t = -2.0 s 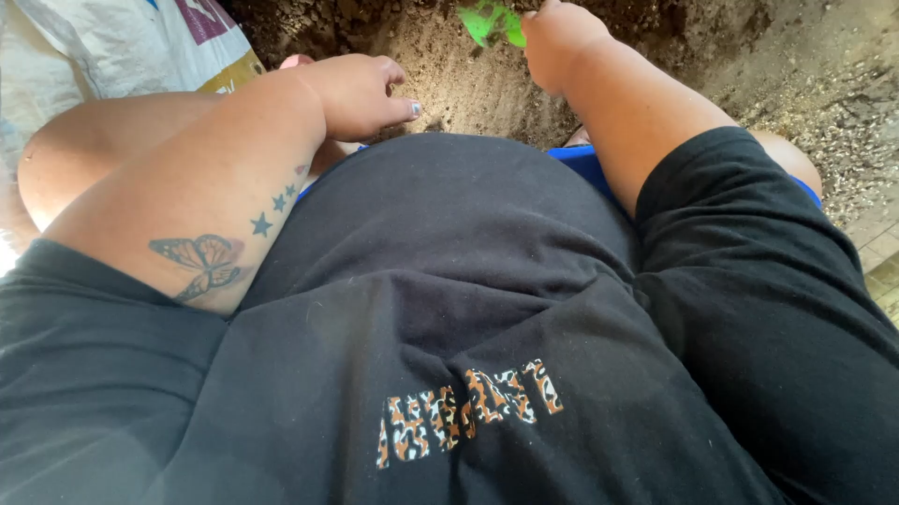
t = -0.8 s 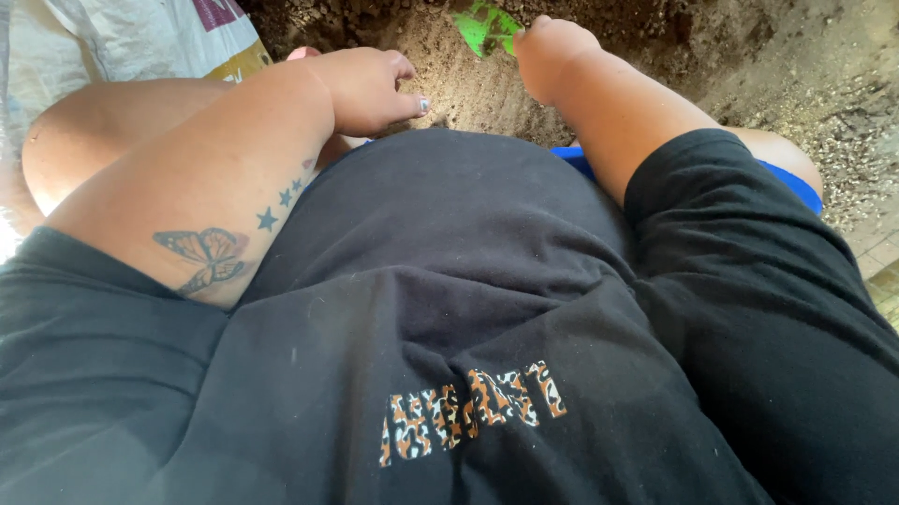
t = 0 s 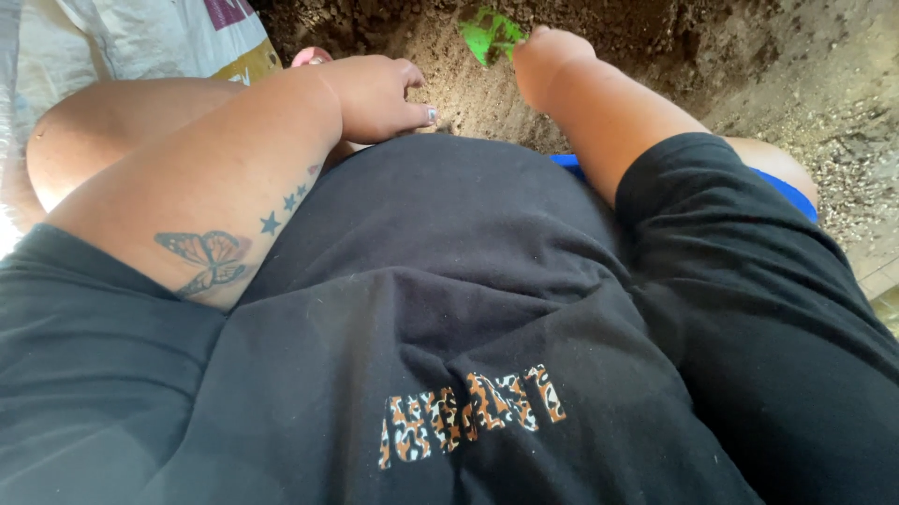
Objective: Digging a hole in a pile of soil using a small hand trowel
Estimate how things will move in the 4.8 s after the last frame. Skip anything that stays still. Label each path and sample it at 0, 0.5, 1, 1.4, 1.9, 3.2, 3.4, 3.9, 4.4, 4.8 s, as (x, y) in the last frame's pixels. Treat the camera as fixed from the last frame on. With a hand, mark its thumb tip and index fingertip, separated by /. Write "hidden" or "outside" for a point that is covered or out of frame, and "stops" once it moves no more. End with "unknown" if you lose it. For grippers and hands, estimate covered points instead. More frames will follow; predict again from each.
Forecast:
green hand trowel: (496, 36) (508, 49) (542, 38) (503, 133) outside outside outside outside (540, 62) (532, 55)
left hand: (421, 115)/(414, 81) (419, 113)/(408, 79) (420, 111)/(406, 78) (423, 112)/(396, 87) (413, 127)/(399, 103) (412, 134)/(400, 104) (412, 133)/(400, 105) (411, 127)/(403, 93) (421, 111)/(411, 78) (423, 110)/(412, 80)
right hand: (542, 81)/(538, 65) (554, 97)/(557, 99) (584, 65)/(577, 54) (511, 148)/(514, 137) (572, 10)/outside outside outside (565, 27)/outside (591, 79)/(591, 78) (584, 77)/(580, 76)

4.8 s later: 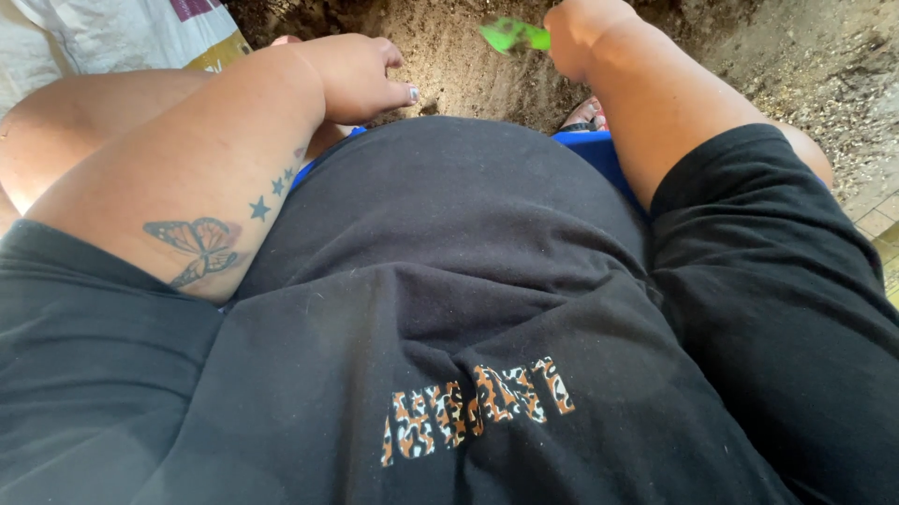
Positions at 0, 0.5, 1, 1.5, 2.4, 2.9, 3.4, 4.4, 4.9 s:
green hand trowel: (520, 34) (506, 19) (508, 8) (503, 28) (530, 21) (520, 36) (527, 39) (521, 57) (501, 88)
left hand: (409, 95)/(395, 64) (403, 96)/(392, 62) (404, 97)/(392, 63) (402, 99)/(391, 63) (404, 93)/(393, 59) (401, 93)/(392, 58) (402, 98)/(393, 63) (396, 97)/(384, 64) (393, 136)/(372, 117)
right hand: (574, 55)/(569, 55) (559, 59)/(558, 55) (563, 50)/(562, 48) (550, 70)/(551, 70) (586, 52)/(578, 51) (552, 80)/(561, 81) (575, 68)/(580, 66) (561, 89)/(562, 88) (523, 103)/(531, 102)

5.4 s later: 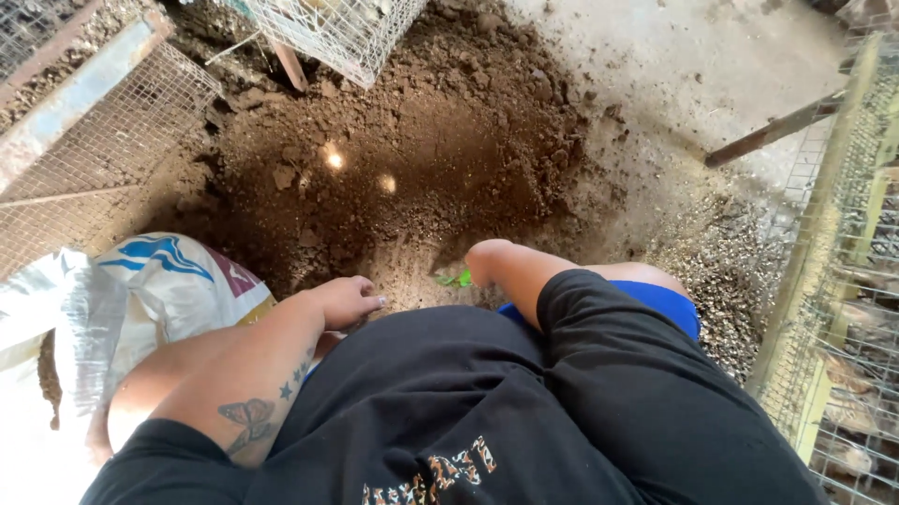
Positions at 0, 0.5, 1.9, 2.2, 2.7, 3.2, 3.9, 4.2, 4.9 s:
green hand trowel: (455, 279) (456, 277) (470, 231) (462, 261) (451, 268) (462, 261) (458, 263) (454, 264) (449, 259)
right hand: (481, 280)/(485, 276) (484, 267)/(487, 260) (496, 251)/(498, 250) (492, 258)/(495, 253) (481, 265)/(493, 269) (486, 253)/(497, 264) (470, 267)/(481, 263) (462, 271)/(478, 267) (454, 265)/(465, 261)

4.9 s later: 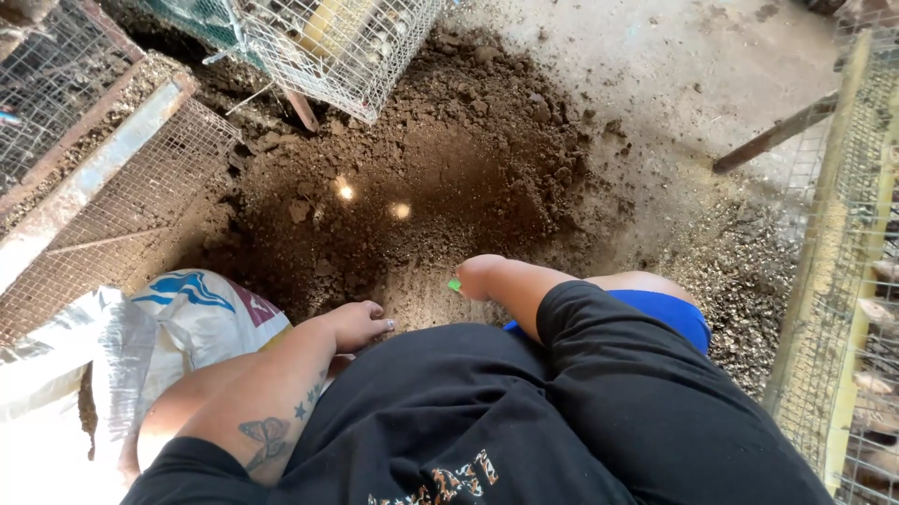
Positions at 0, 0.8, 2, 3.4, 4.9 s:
green hand trowel: (455, 285) (489, 257) (477, 264) (490, 197) (460, 264)
right hand: (460, 291)/(471, 285) (512, 256)/(512, 263) (507, 275)/(502, 272) (506, 222)/(514, 217) (477, 269)/(477, 260)

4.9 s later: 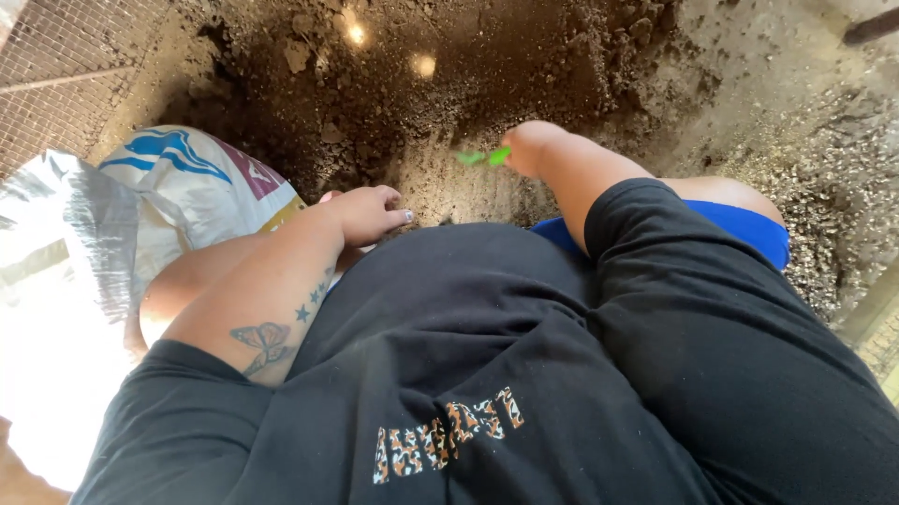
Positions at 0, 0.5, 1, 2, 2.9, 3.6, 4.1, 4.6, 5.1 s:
green hand trowel: (486, 157) (508, 21) (493, 185) (521, 155) (519, 169) (527, 147) (516, 153) (524, 81) (498, 185)
left hand: (411, 217)/(396, 202) (409, 221)/(396, 213) (416, 226)/(400, 218) (417, 214)/(399, 206) (414, 220)/(397, 213) (412, 221)/(399, 218) (414, 226)/(399, 221) (417, 221)/(402, 213) (422, 224)/(405, 214)
right hand: (505, 163)/(505, 153) (531, 74)/(540, 52) (526, 176)/(533, 182) (562, 165)/(556, 158) (547, 171)/(549, 167) (546, 166)/(551, 165) (541, 164)/(529, 166) (540, 120)/(546, 112) (529, 192)/(530, 191)

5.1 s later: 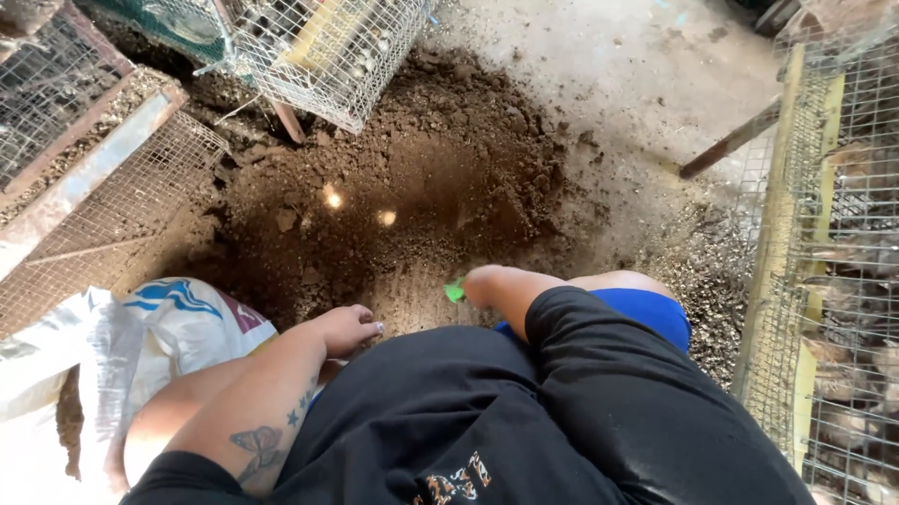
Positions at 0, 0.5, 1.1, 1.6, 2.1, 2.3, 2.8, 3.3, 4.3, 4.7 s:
green hand trowel: (455, 292) (455, 297) (450, 301) (462, 287) (436, 274) (444, 296) (442, 294) (456, 288) stops
right hand: (482, 296)/(483, 295) (477, 298)/(476, 297) (470, 290)/(481, 294) (474, 281)/(479, 277) (452, 275)/(458, 270) (474, 304)/(464, 296) (472, 294)/(473, 290) (483, 286)/(484, 287) (464, 290)/(470, 287) (463, 295)/(466, 288)

